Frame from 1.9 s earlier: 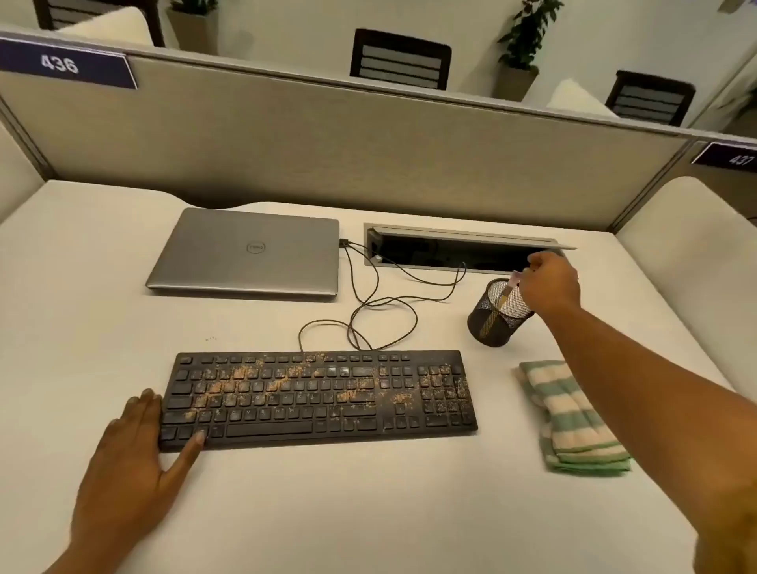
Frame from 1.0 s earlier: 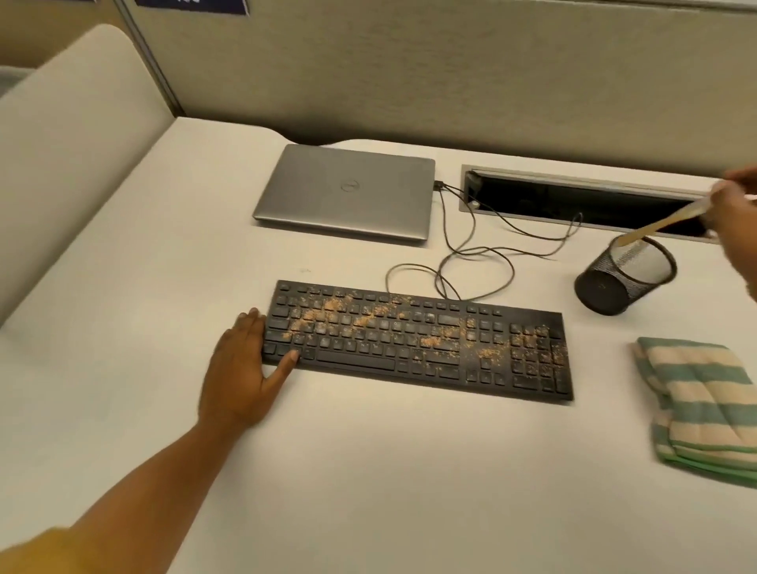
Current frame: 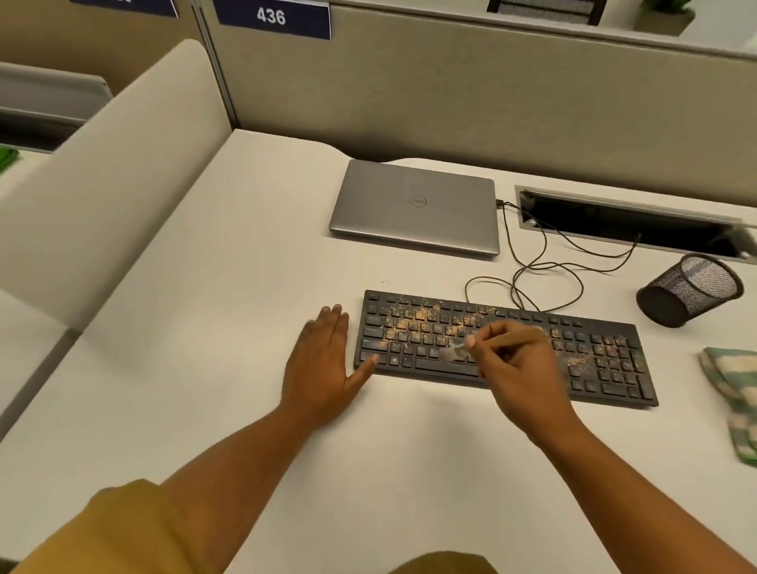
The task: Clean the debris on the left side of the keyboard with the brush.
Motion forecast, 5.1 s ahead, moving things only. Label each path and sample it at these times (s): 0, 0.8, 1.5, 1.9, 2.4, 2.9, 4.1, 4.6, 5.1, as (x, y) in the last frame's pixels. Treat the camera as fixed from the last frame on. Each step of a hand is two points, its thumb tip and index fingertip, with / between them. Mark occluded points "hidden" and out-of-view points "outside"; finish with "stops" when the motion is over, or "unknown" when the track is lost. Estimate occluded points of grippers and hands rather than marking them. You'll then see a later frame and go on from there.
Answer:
small wooden-handled brush: (485, 344) (428, 301) (439, 287) (444, 285) (445, 276) (439, 276) (409, 288) (410, 291) (409, 298)
right hand: (470, 333)/(471, 345) (421, 295)/(416, 302) (438, 280)/(432, 280) (440, 282)/(433, 282) (442, 274)/(436, 274) (436, 274)/(429, 274) (407, 282)/(400, 283) (415, 278)/(402, 289) (413, 285)/(402, 299)

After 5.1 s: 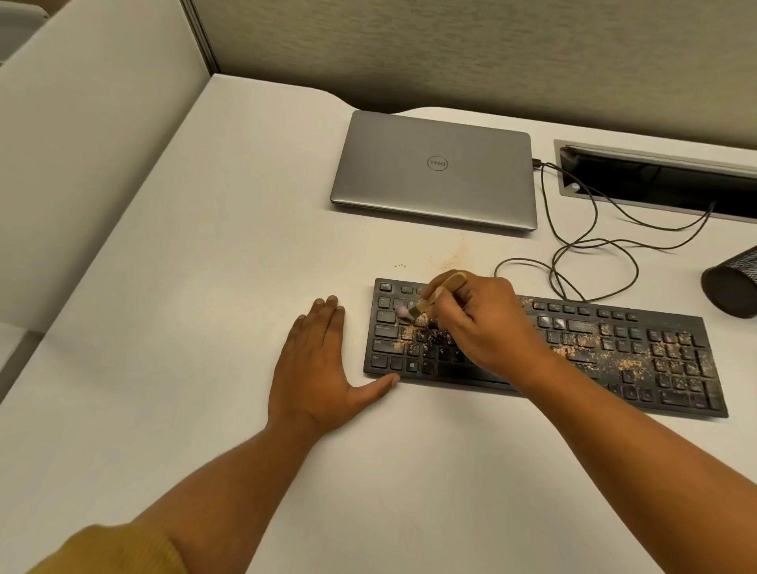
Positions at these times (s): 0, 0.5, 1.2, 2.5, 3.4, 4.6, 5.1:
small wooden-handled brush: (433, 296) (430, 309) (436, 321) (457, 308) (436, 310) (416, 310) (405, 320)
right hand: (440, 280)/(424, 295) (433, 295)/(420, 310) (437, 308)/(428, 328) (460, 291)/(446, 310) (438, 303)/(422, 303) (420, 310)/(403, 306) (412, 321)/(392, 312)

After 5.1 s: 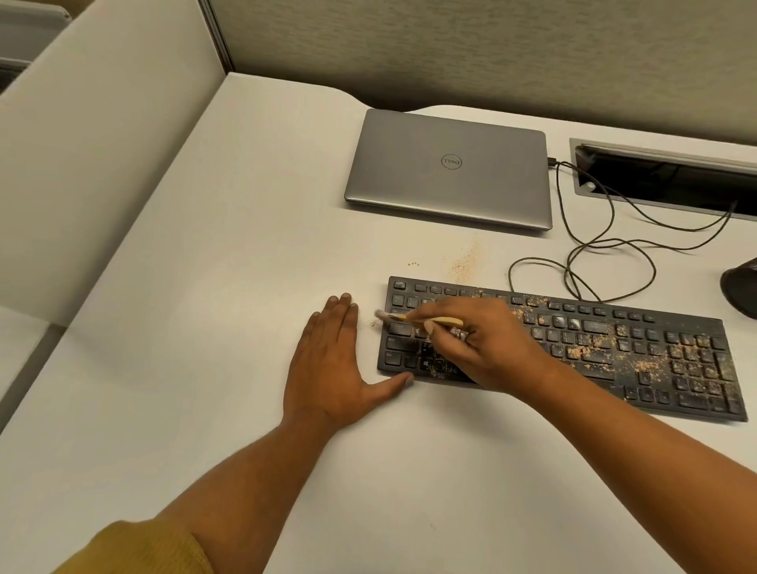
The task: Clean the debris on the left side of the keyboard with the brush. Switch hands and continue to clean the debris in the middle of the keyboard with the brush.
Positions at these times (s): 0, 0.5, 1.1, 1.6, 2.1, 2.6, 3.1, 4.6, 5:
small wooden-handled brush: (420, 318) (435, 325) (463, 316) (472, 316) (473, 304) (479, 326) (478, 343) (475, 284) (469, 270)
left hand: (409, 368)/(352, 297) (409, 367)/(350, 298) (408, 367)/(351, 298) (408, 369)/(350, 301) (409, 368)/(351, 300) (409, 369)/(351, 300) (408, 369)/(351, 299) (495, 292)/(491, 286) (473, 266)/(468, 266)
right hand: (427, 319)/(407, 310) (443, 317)/(425, 318) (467, 309)/(451, 322) (475, 311)/(459, 323) (476, 295)/(463, 310) (477, 313)/(468, 333) (481, 329)/(464, 347) (494, 452)/(518, 460) (491, 453)/(517, 454)

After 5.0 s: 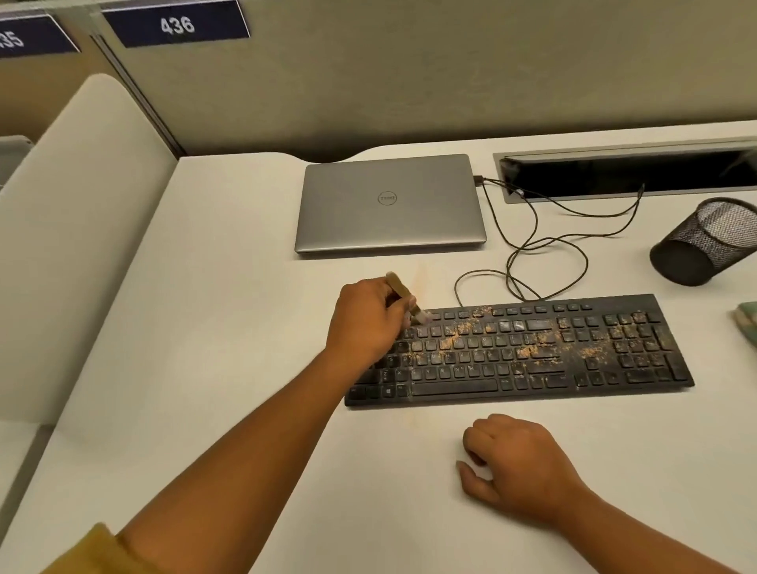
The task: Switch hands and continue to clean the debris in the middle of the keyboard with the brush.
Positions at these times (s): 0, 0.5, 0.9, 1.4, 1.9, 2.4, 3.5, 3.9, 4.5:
small wooden-handled brush: (407, 298) (415, 302) (416, 292) (400, 294) (407, 297) (390, 292) (356, 293) (371, 332) (367, 319)
left hand: (408, 294)/(406, 294) (415, 295)/(414, 298) (419, 293)/(421, 284) (403, 289)/(401, 281) (409, 296)/(408, 287) (396, 286)/(392, 278) (356, 284)/(351, 280) (373, 329)/(372, 327) (371, 318)/(370, 313)

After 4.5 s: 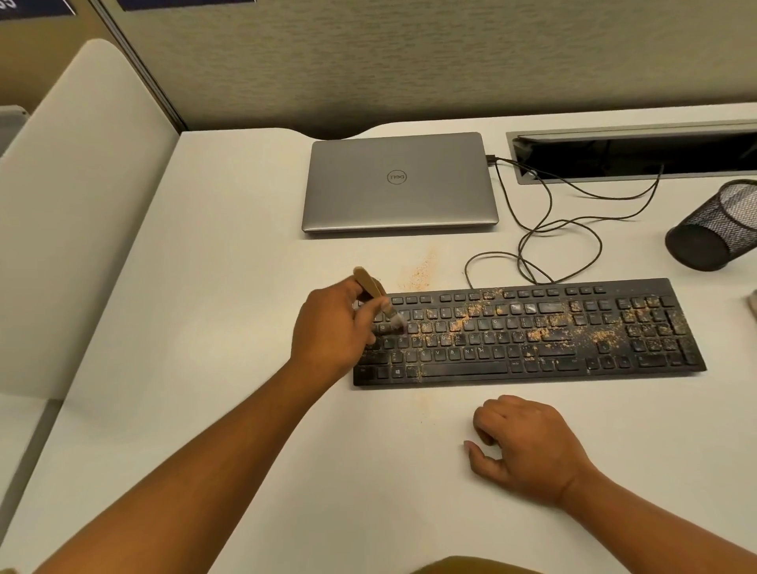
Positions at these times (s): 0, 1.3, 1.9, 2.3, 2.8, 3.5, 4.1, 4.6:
small wooden-handled brush: (378, 299) (400, 281) (424, 314) (413, 301) (418, 335) (417, 292) (421, 307) (369, 295)
left hand: (382, 298)/(381, 293) (407, 283)/(404, 278) (431, 314)/(425, 305) (418, 297)/(415, 291) (424, 331)/(422, 319) (426, 293)/(422, 290) (425, 304)/(417, 303) (371, 291)/(370, 292)

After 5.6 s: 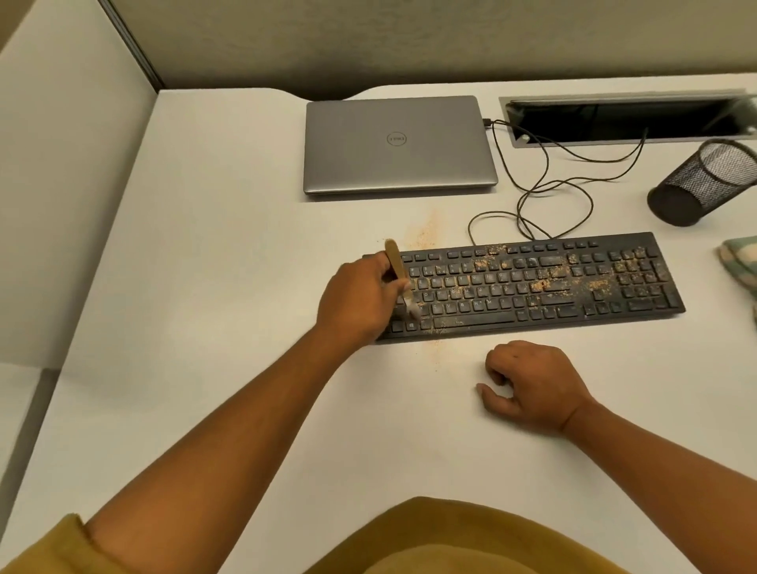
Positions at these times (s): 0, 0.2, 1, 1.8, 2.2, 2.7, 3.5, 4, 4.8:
small wooden-handled brush: (402, 279) (433, 292) (474, 319) (407, 301) (409, 292) (420, 312) (414, 315) (432, 266) (524, 276)
left hand: (409, 275)/(403, 270) (437, 285)/(430, 287) (481, 311)/(475, 320) (411, 292)/(407, 302) (413, 282)/(406, 290) (424, 302)/(415, 307) (415, 308)/(415, 314) (435, 261)/(437, 264) (364, 290)/(352, 280)
right hand: (481, 384)/(505, 380) (481, 384)/(503, 381) (484, 386)/(506, 383) (485, 385)/(507, 382) (484, 385)/(504, 382) (484, 385)/(505, 382) (484, 386)/(507, 382) (484, 387)/(507, 383) (512, 267)/(499, 276)

